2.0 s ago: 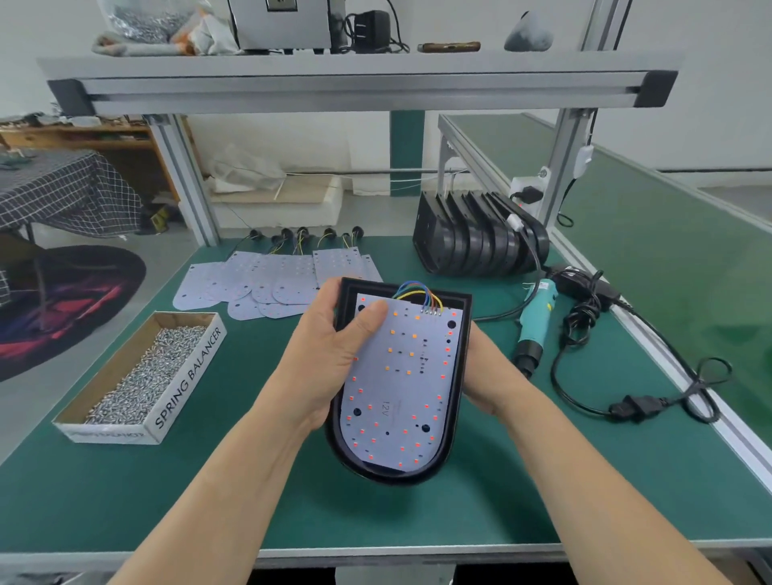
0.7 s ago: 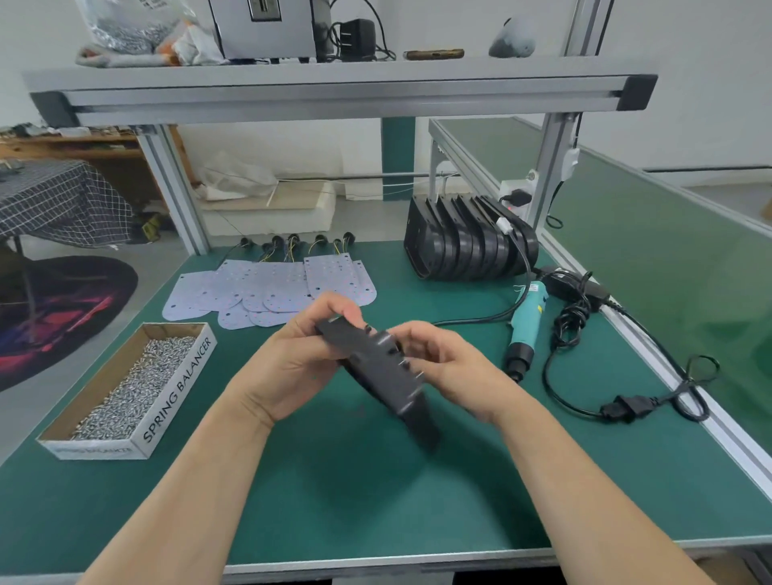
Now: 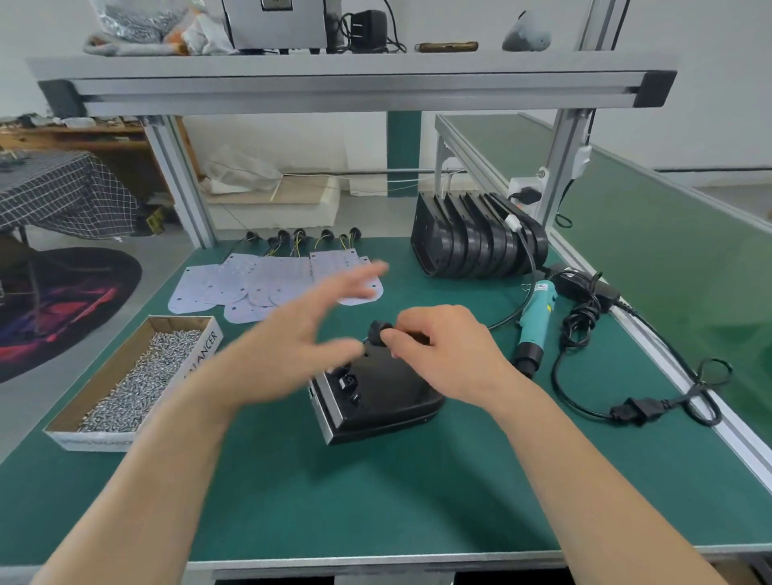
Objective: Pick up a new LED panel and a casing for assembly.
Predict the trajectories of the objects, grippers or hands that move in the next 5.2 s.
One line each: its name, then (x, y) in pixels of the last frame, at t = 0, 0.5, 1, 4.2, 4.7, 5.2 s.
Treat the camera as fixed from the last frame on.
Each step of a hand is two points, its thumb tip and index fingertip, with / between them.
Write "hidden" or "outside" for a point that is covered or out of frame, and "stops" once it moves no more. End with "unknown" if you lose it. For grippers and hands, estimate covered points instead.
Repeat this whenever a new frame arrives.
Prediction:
black casing with white LED panel: (378, 396) (376, 413) (380, 397) (375, 366) (406, 381) (403, 384)
left hand: (356, 345)/(385, 274) (367, 359)/(356, 370) (376, 344)/(369, 342) (396, 327)/(391, 326) (411, 325)/(400, 299) (403, 332)/(392, 305)
right hand: (384, 329)/(406, 353) (374, 322)/(367, 320) (405, 284)/(407, 291) (397, 345)/(391, 318) (417, 318)/(403, 316) (426, 345)/(417, 351)

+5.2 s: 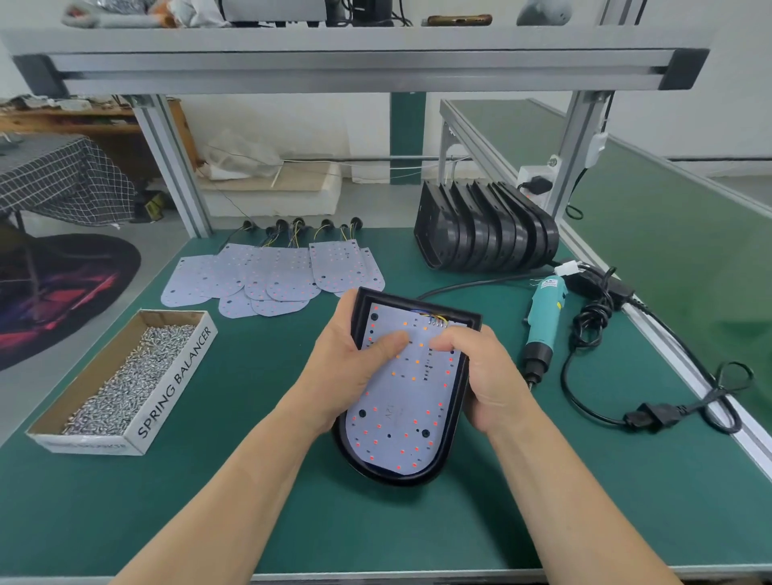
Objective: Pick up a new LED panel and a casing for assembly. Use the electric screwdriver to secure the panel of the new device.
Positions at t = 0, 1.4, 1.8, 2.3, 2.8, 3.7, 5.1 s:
left hand: (407, 333)/(395, 304) (336, 305)/(339, 317) (301, 292)/(302, 283) (416, 308)/(393, 309) (407, 306)/(392, 309) (143, 367)/(146, 366) (429, 339)/(433, 348)
right hand: (430, 347)/(420, 352) (416, 362)/(418, 352) (416, 354)/(413, 357) (415, 353)/(417, 361) (414, 353)/(419, 362) (417, 357)/(415, 361) (425, 361)/(452, 385)

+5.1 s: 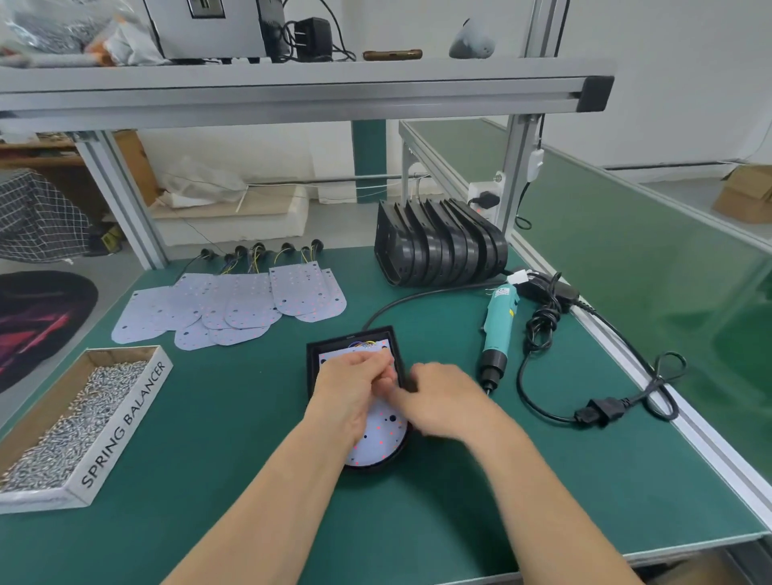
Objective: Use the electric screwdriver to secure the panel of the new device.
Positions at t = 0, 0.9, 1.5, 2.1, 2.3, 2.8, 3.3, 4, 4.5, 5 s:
black casing with white LED panel: (365, 404) (365, 404) (365, 404) (365, 404) (365, 404) (365, 404) (365, 404) (374, 397) stops
teal electric screwdriver: (498, 329) (494, 324) (492, 273) (484, 275) (486, 276) (481, 278) (492, 290) (477, 255) (455, 260) (433, 258)
few small silver screws: hidden hidden (374, 359) (372, 354) (373, 352) (374, 354) (352, 381) hidden hidden hidden
left hand: (388, 355)/(392, 363) (372, 344)/(372, 353) (373, 349)/(371, 353) (372, 349)/(374, 351) (372, 349)/(374, 351) (375, 350)/(374, 353) (320, 320)/(382, 353) (374, 375)/(351, 386) (375, 373)/(354, 379) (375, 374)/(363, 378)
right hand: (384, 378)/(413, 399) (494, 278)/(471, 281) (467, 247)/(482, 254) (456, 249)/(470, 263) (457, 251)/(471, 262) (453, 255)/(464, 267) (466, 268)/(478, 279) (444, 243)/(453, 251) (424, 258)/(435, 273) (406, 258)/(425, 276)

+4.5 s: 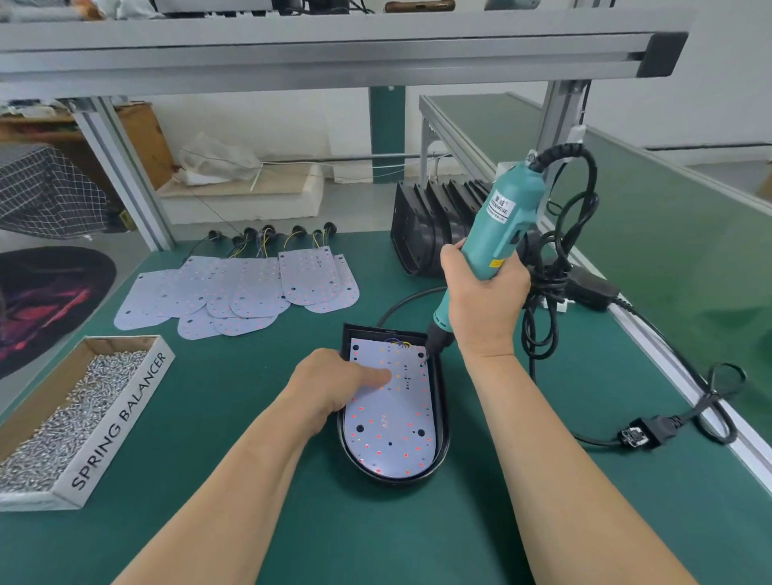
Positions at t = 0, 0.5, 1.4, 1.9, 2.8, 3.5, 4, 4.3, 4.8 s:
teal electric screwdriver: (485, 253) (459, 251) (452, 307) (442, 319) (517, 281) (539, 269) (541, 285) (528, 297) (517, 276)
few small silver screws: hidden hidden hidden hidden (385, 391) (384, 369) (366, 384) (351, 377) hidden
left hand: (388, 374)/(366, 378) (389, 375)/(375, 378) (397, 368)/(383, 366) (399, 367)/(383, 369) (386, 407)/(391, 406) (390, 373)/(400, 373) (374, 336)/(374, 336) (363, 330)/(360, 332) (354, 365)/(307, 384)
right hand: (448, 250)/(461, 267) (428, 249)/(450, 270) (403, 299)/(420, 315) (398, 312)/(417, 331) (483, 243)/(494, 255) (511, 231)/(522, 245) (512, 237)/(503, 265) (492, 250)/(478, 278) (479, 241)/(495, 271)

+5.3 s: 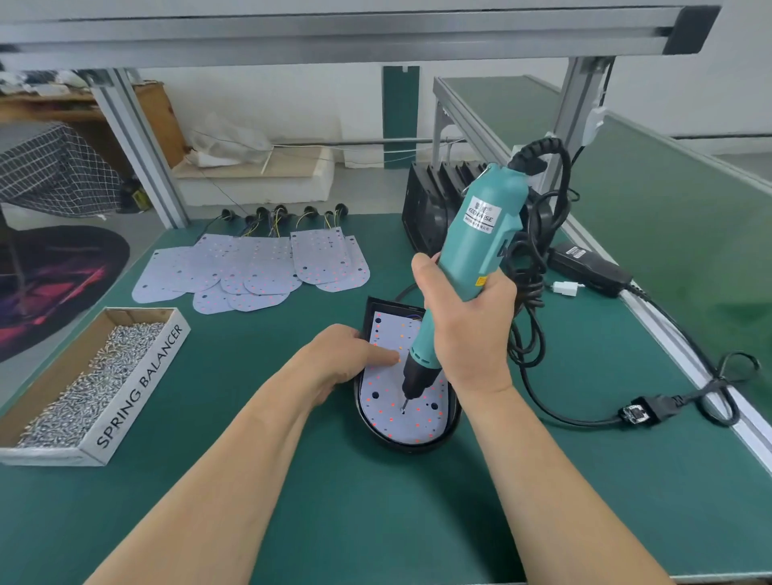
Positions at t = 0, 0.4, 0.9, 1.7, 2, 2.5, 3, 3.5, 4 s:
teal electric screwdriver: (464, 275) (461, 275) (453, 274) (538, 235) (511, 265) (518, 268) stops
left hand: (397, 357)/(388, 358) (397, 356)/(383, 357) (398, 356)/(382, 357) (351, 317)/(341, 344) (340, 331)/(356, 323) (381, 320)/(395, 327) (390, 323)/(391, 331) (397, 332)/(402, 332) (396, 325)/(398, 324)
right hand: (419, 256)/(438, 288) (417, 257)/(439, 291) (408, 266)/(433, 301) (511, 197)/(523, 216) (509, 223)/(506, 243) (518, 226)/(512, 247) stops

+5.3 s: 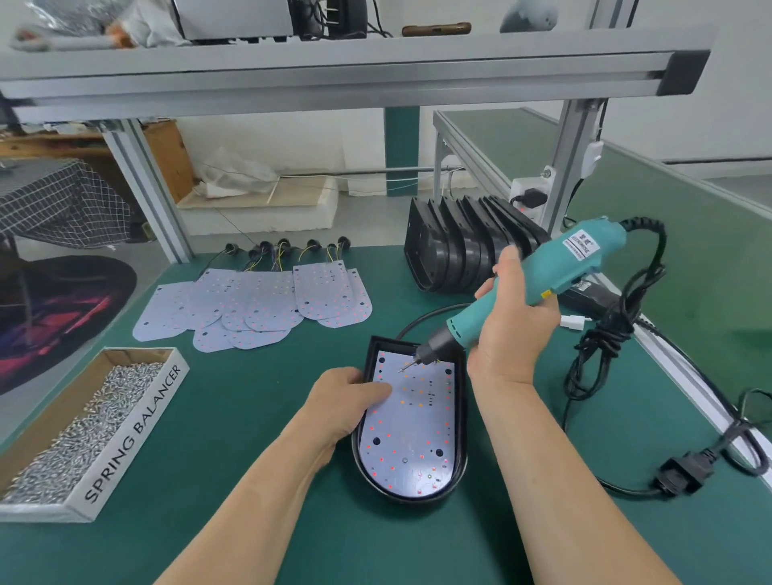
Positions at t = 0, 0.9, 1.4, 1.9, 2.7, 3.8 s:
black casing with white LED panel: (411, 419) (405, 419) (404, 418) (406, 420) (406, 408) (389, 386)
teal electric screwdriver: (522, 287) (407, 256) (394, 260) (408, 270) (565, 366) (556, 364)
left hand: (390, 394)/(379, 400) (387, 391)/(376, 397) (384, 390)/(375, 401) (388, 391)/(372, 398) (378, 384)/(370, 396) (358, 367)/(349, 391)
right hand: (504, 249)/(505, 273) (373, 240)/(390, 264) (357, 250)/(386, 277) (369, 255)/(398, 288) (552, 337)/(603, 319) (424, 342)/(430, 344)

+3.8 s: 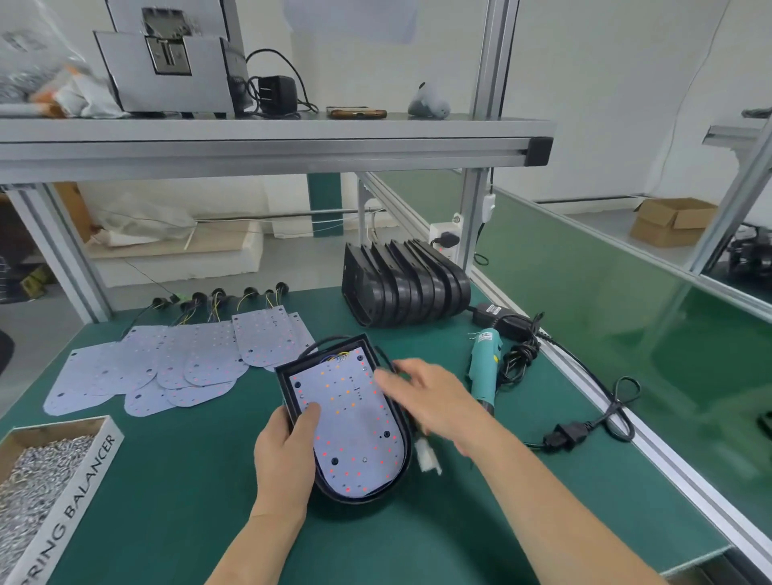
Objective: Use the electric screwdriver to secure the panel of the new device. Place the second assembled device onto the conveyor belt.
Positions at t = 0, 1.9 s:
black casing with white LED panel: (347, 419) (714, 377)
left hand: (315, 406)/(308, 430) (284, 397)/(299, 423)
right hand: (375, 373)/(379, 375) (523, 344)/(543, 321)

